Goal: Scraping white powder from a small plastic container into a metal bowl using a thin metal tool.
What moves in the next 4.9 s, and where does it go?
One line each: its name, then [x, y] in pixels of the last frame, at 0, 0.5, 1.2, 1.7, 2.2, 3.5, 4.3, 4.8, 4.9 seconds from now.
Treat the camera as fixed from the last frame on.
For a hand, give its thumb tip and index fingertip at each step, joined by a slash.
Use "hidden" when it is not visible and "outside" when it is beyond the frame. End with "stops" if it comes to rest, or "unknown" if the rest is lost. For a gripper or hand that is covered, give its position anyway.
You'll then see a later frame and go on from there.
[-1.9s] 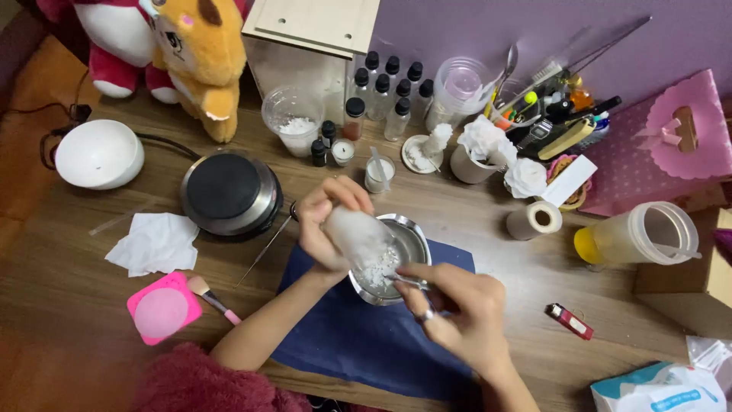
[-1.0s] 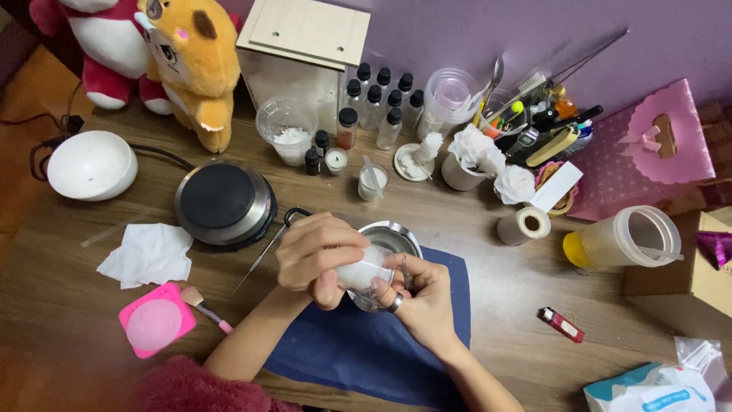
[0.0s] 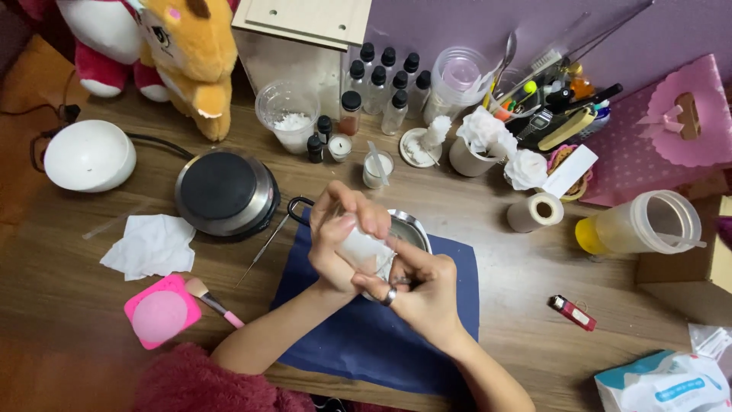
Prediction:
small clear container with white contents: [366, 252] [350, 210] [369, 227] [330, 196] [370, 229] [374, 244] [377, 244] [382, 249] [381, 249]
thin metal spatula tool: [422, 275] [419, 275] [416, 280] [481, 272] [506, 294] [493, 296] [488, 302] [487, 300] [486, 296]
left hand: [351, 218]/[351, 214] [335, 175]/[341, 173] [356, 190]/[366, 191] [295, 164]/[329, 174] [347, 192]/[371, 199] [384, 216]/[383, 221] [384, 219]/[382, 227] [388, 226]/[388, 235] [389, 226]/[388, 234]
right hand: [360, 280]/[375, 238] [376, 257]/[391, 259] [388, 258]/[371, 249] [414, 289]/[417, 237] [510, 274]/[461, 258] [434, 270]/[447, 263] [425, 275]/[440, 272] stops

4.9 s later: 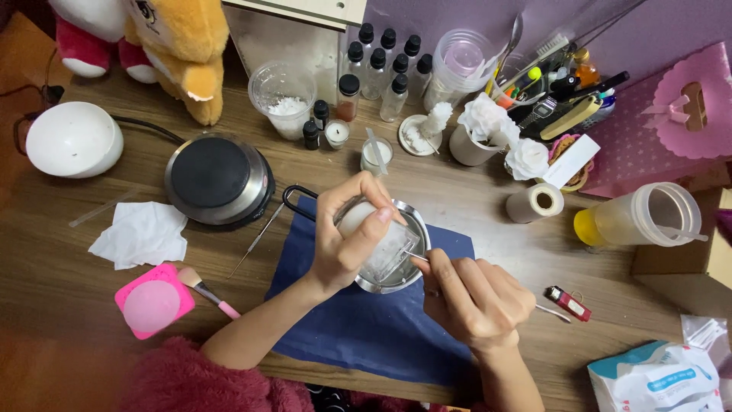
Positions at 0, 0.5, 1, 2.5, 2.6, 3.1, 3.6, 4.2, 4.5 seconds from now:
small clear container with white contents: [379, 236] [380, 231] [386, 226] [390, 234] [390, 236] [390, 237] [389, 227] [384, 236] [396, 207]
thin metal spatula tool: [485, 285] [480, 271] [487, 284] [492, 295] [496, 296] [495, 302] [487, 281] [472, 286] [459, 261]
left hand: [387, 212]/[386, 221] [397, 211]/[389, 218] [397, 196]/[390, 212] [410, 214]/[390, 222] [411, 217]/[393, 227] [404, 225]/[396, 227] [404, 205]/[385, 219] [410, 213]/[370, 228] [400, 209]/[402, 180]
right hand: [419, 259]/[433, 257] [420, 250]/[429, 254] [417, 250]/[434, 253] [422, 258]/[433, 256] [418, 266]/[437, 267] [420, 269]/[441, 266] [464, 256]/[403, 239] [453, 274]/[390, 247] [452, 273]/[413, 225]

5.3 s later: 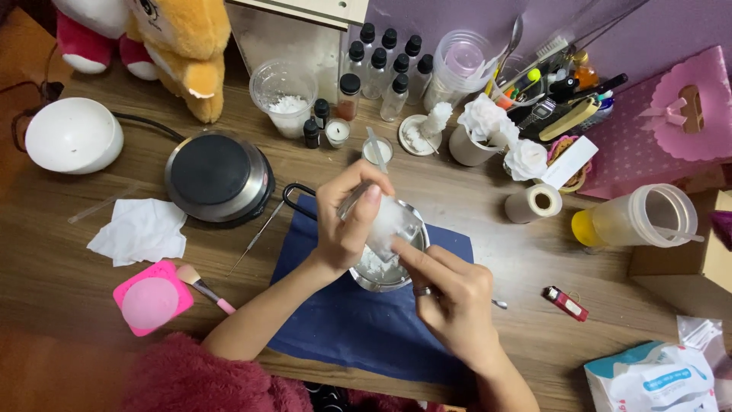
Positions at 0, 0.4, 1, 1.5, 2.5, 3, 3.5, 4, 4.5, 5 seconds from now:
small clear container with white contents: [385, 222] [385, 228] [385, 227] [385, 223] [398, 226] [394, 227] [396, 224] [398, 219] [383, 210] [350, 201]
thin metal spatula tool: [446, 272] [443, 266] [436, 260] [456, 268] [462, 269] [467, 272] [461, 262] [448, 253] [449, 252] [491, 284]
left hand: [375, 190]/[387, 201] [380, 186]/[394, 207] [379, 191]/[395, 202] [381, 197]/[387, 203] [398, 186]/[400, 211] [402, 184]/[402, 211] [399, 177]/[403, 210] [392, 175]/[409, 198] [378, 188]/[385, 188] [336, 158]/[362, 180]
right hand: [432, 282]/[393, 243] [429, 280]/[389, 243] [403, 247]/[386, 244] [429, 257]/[401, 235] [436, 242]/[406, 229] [455, 265]/[409, 230] [450, 251]/[409, 225] [419, 234]/[403, 216] [420, 238]/[411, 219] [443, 271]/[414, 231]

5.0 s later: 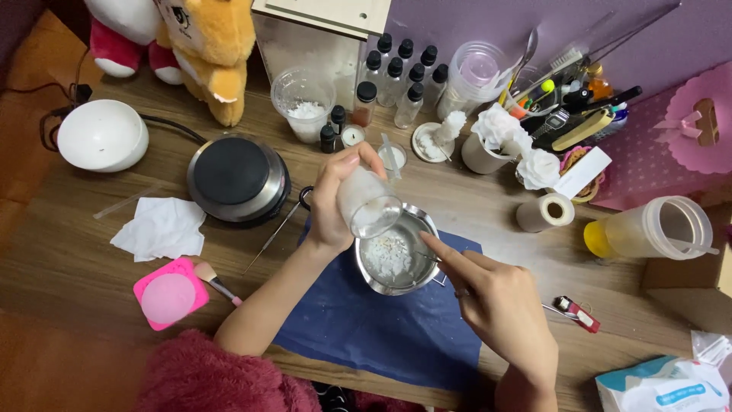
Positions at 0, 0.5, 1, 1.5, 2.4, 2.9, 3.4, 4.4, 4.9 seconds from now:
small clear container with white contents: [367, 203] [383, 215] [395, 228] [394, 226] [394, 226] [398, 233] [399, 235] [418, 240] [416, 226]
thin metal spatula tool: [503, 288] [464, 297] [467, 300] [467, 304] [472, 306] [467, 309] [461, 314] [496, 292] [470, 273]
left hand: [355, 161]/[379, 182] [373, 172]/[396, 200] [389, 185]/[406, 207] [381, 190]/[400, 203] [385, 188]/[403, 206] [385, 194]/[406, 214] [384, 198]/[410, 215] [413, 211]/[420, 229] [397, 192]/[419, 209]
right hand: [455, 274]/[428, 235] [430, 286]/[413, 262] [442, 273]/[409, 259] [455, 279]/[408, 256] [461, 280]/[410, 257] [454, 285]/[406, 261] [452, 295]/[407, 262] [476, 275]/[426, 259] [442, 248]/[422, 235]

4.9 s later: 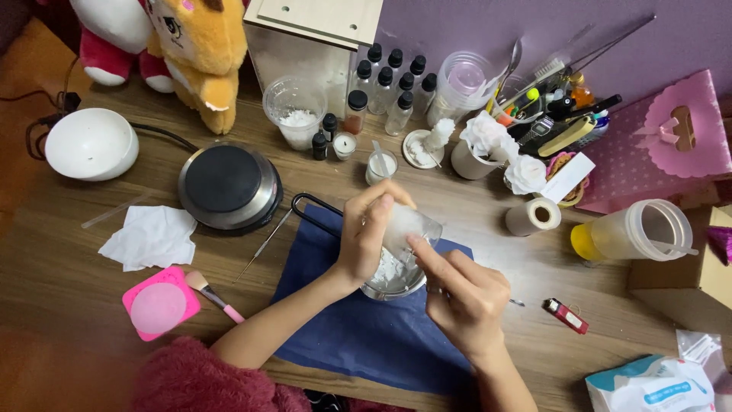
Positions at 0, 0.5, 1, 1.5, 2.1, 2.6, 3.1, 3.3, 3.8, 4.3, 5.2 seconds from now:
small clear container with white contents: [407, 231] [403, 231] [387, 217] [397, 226] [405, 235] [377, 215] [371, 214] [378, 218] [382, 225] [380, 215] [358, 198]
thin metal spatula tool: [460, 276] [460, 268] [485, 281] [454, 267] [465, 282] [470, 277] [473, 296] [469, 297] [446, 297] [444, 276] [421, 269]
left hand: [388, 197]/[410, 214] [376, 199]/[401, 206] [385, 184]/[389, 202] [401, 183]/[417, 207] [410, 192]/[413, 213] [374, 174]/[391, 200] [367, 170]/[388, 198] [374, 175]/[393, 203] [380, 184]/[395, 209] [375, 177]/[389, 201] [353, 154]/[370, 172]
right hand: [433, 252]/[413, 240] [454, 278]/[418, 238] [435, 264]/[429, 255] [422, 253]/[406, 234] [428, 267]/[406, 246] [421, 273]/[421, 272] [431, 292]/[420, 270] [437, 277]/[426, 249] [435, 287]/[414, 263] [418, 265]/[398, 242] [409, 264]/[402, 246]

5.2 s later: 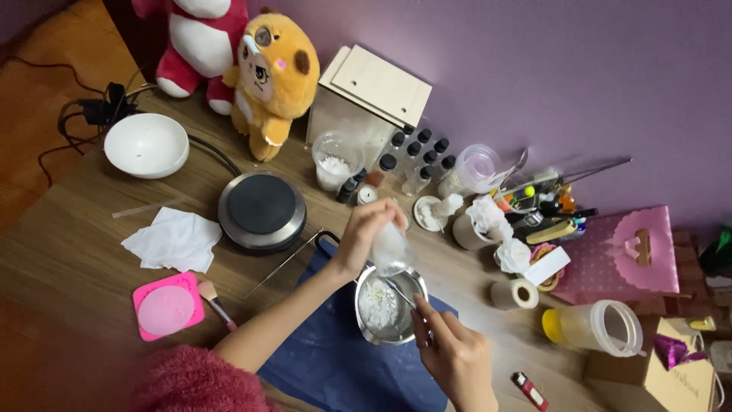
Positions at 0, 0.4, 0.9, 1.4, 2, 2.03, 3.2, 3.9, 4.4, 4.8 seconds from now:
small clear container with white contents: [389, 248] [384, 240] [379, 285] [378, 292] stops
thin metal spatula tool: [429, 322] [433, 324] [435, 342] stops
left hand: [394, 212]/[402, 228] [383, 201]/[395, 225] [404, 268]/[389, 267] [396, 281]/[388, 278] [403, 272]/[391, 270] [403, 272]/[390, 270] [400, 280]/[392, 276] [398, 262]/[376, 271] [402, 257]/[382, 269] [405, 261]/[380, 272]
right hand: [418, 315]/[416, 298] [415, 317]/[416, 306] [413, 333]/[421, 335] [412, 327]/[425, 334] [410, 327]/[425, 337] [410, 327]/[424, 337] [411, 328]/[424, 335] [411, 325]/[424, 336] [414, 325]/[423, 331] [414, 326]/[421, 331]

